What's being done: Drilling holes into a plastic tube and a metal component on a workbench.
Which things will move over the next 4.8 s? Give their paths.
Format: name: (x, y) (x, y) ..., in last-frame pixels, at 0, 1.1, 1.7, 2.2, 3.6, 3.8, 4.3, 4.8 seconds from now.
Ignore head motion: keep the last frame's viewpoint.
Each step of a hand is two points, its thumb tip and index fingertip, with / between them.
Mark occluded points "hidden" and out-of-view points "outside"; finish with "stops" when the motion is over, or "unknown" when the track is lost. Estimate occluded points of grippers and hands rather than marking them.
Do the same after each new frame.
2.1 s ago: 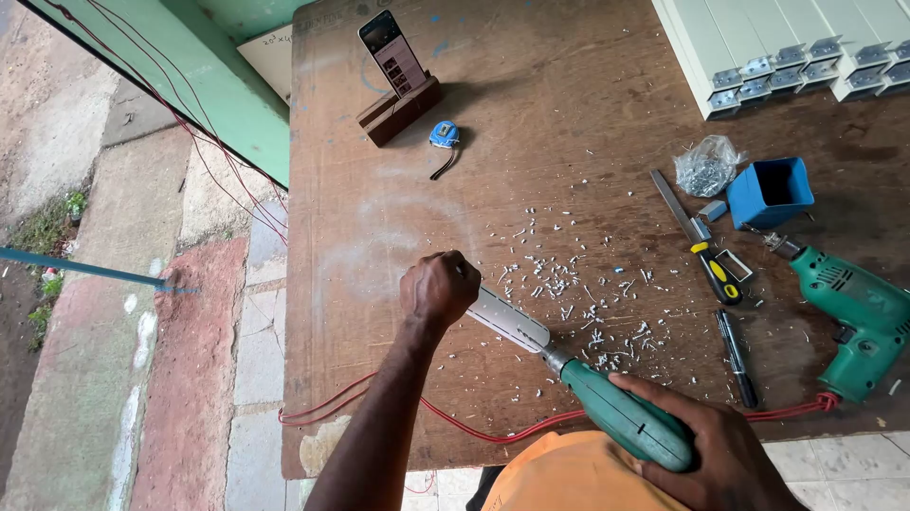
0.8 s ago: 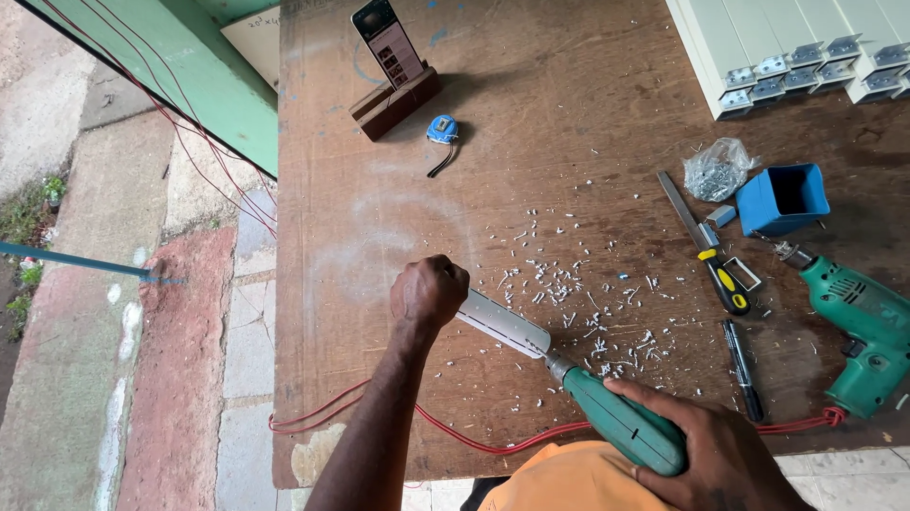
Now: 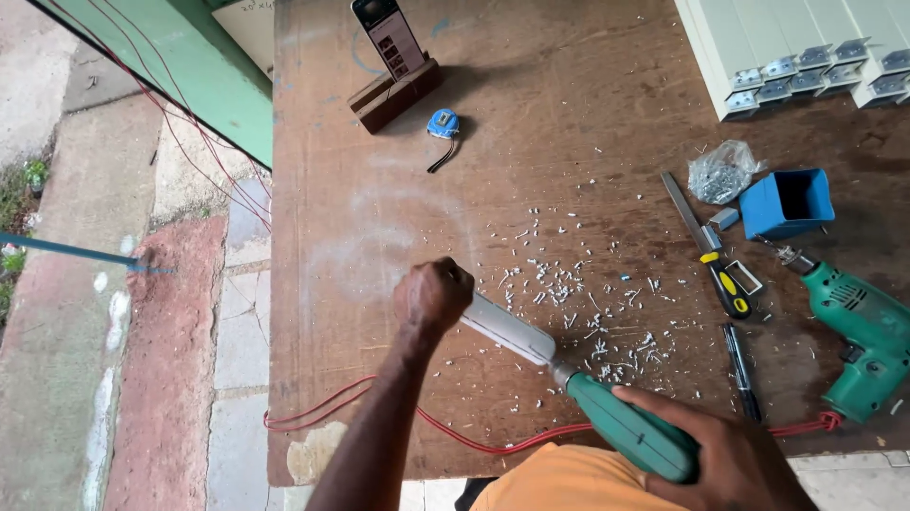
white plastic tube: (502, 325) (494, 328) (490, 327) (497, 337) (492, 339) (491, 340) stops
green electric drill with red cord: (628, 424) (626, 424) (621, 421) (596, 413) (619, 426) stops
right hand: (647, 482)/(623, 385) (633, 476)/(621, 388) (619, 466)/(616, 388) (604, 459)/(590, 375) (637, 479)/(619, 387) (636, 480)/(618, 389) (631, 479)/(617, 390) (626, 477)/(612, 393)

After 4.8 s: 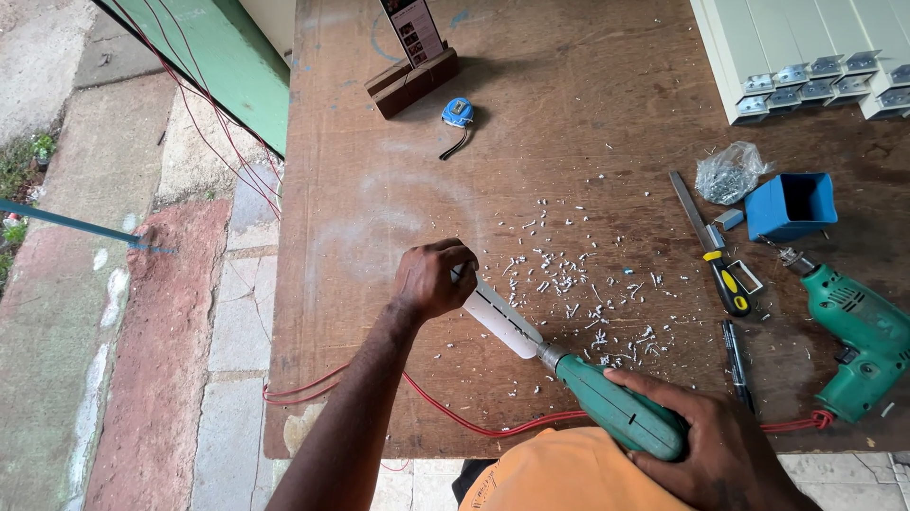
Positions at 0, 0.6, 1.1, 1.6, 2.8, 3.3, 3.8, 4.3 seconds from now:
white plastic tube: (498, 317) (473, 296) (465, 276) (487, 260) (480, 306) (551, 187) (647, 147) (647, 147)
green electric drill with red cord: (616, 406) (632, 406) (635, 400) (636, 398) (789, 379) (799, 412) (607, 385) (97, 479)
left hand: (469, 268)/(471, 265) (415, 286)/(421, 299) (433, 310)/(482, 299) (492, 327)/(465, 292) (498, 355)/(493, 331) (577, 274)/(533, 241) (560, 378)/(607, 371) (174, 482)/(105, 431)
right hand: (625, 450)/(615, 372) (649, 462)/(644, 373) (646, 449)/(648, 371) (643, 447)/(649, 372) (864, 470)/(804, 335) (831, 458)/(798, 370) (623, 461)/(605, 360) (621, 418)/(621, 361)

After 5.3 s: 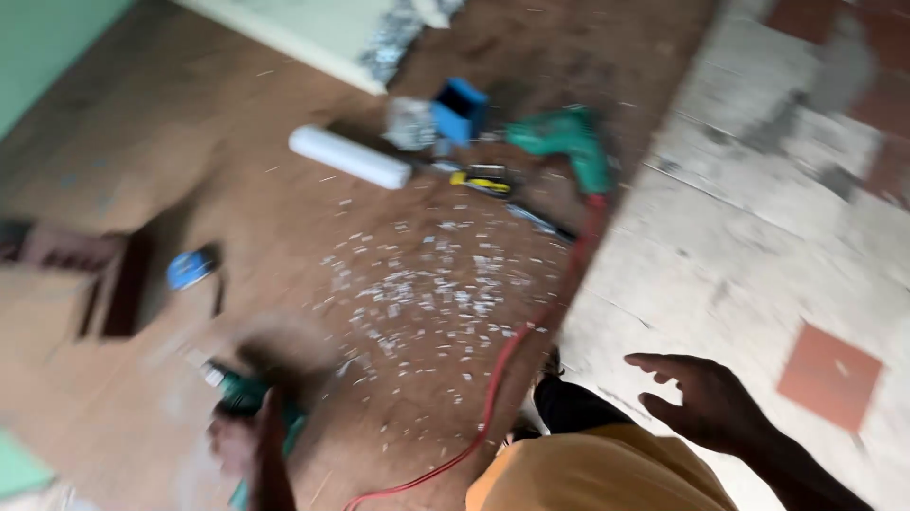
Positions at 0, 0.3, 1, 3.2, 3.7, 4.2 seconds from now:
green electric drill with red cord: (256, 414) (318, 382) stops
grey and green drill wrapped in red cord: hidden hidden hidden (776, 195) outside outside
left hand: (280, 393)/(223, 412) (475, 431)/(451, 408) (647, 424)/(641, 414) (773, 233)/(751, 224) unknown
right hand: (640, 403)/(629, 362) (687, 464)/(670, 419) outside/(896, 320) unknown

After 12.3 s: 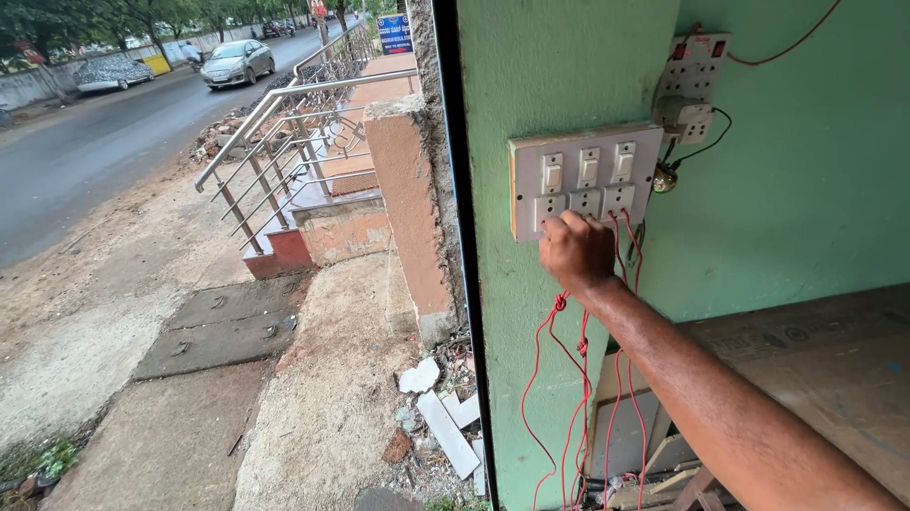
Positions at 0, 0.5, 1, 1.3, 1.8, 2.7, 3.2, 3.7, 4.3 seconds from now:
right hand: (553, 234)/(556, 236) (556, 287)/(561, 262) outside outside outside outside outside outside outside

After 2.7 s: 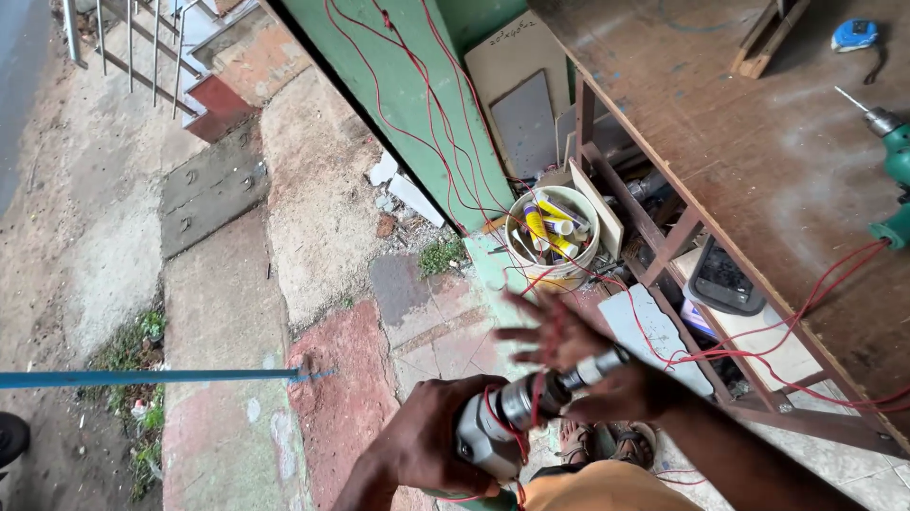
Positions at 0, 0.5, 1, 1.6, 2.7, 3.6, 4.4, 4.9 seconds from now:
grey and green drill wrapped in red cord: (500, 426) (419, 410) (442, 418) (421, 402) (473, 392) (421, 377) (464, 417) (470, 408)
left hand: (487, 492)/(512, 402) (426, 436)/(424, 375) (442, 459)/(453, 374) (425, 427)/(431, 363) (498, 412)/(461, 350) (428, 388)/(410, 335) (462, 471)/(467, 374) (466, 455)/(465, 346)
right hand: (553, 426)/(511, 296) (571, 347)/(563, 317) (499, 326)/(491, 321) (637, 289)/(632, 267) (489, 338)/(506, 342) (560, 369)/(544, 368) (622, 153)/(594, 208) (498, 334)/(507, 310)

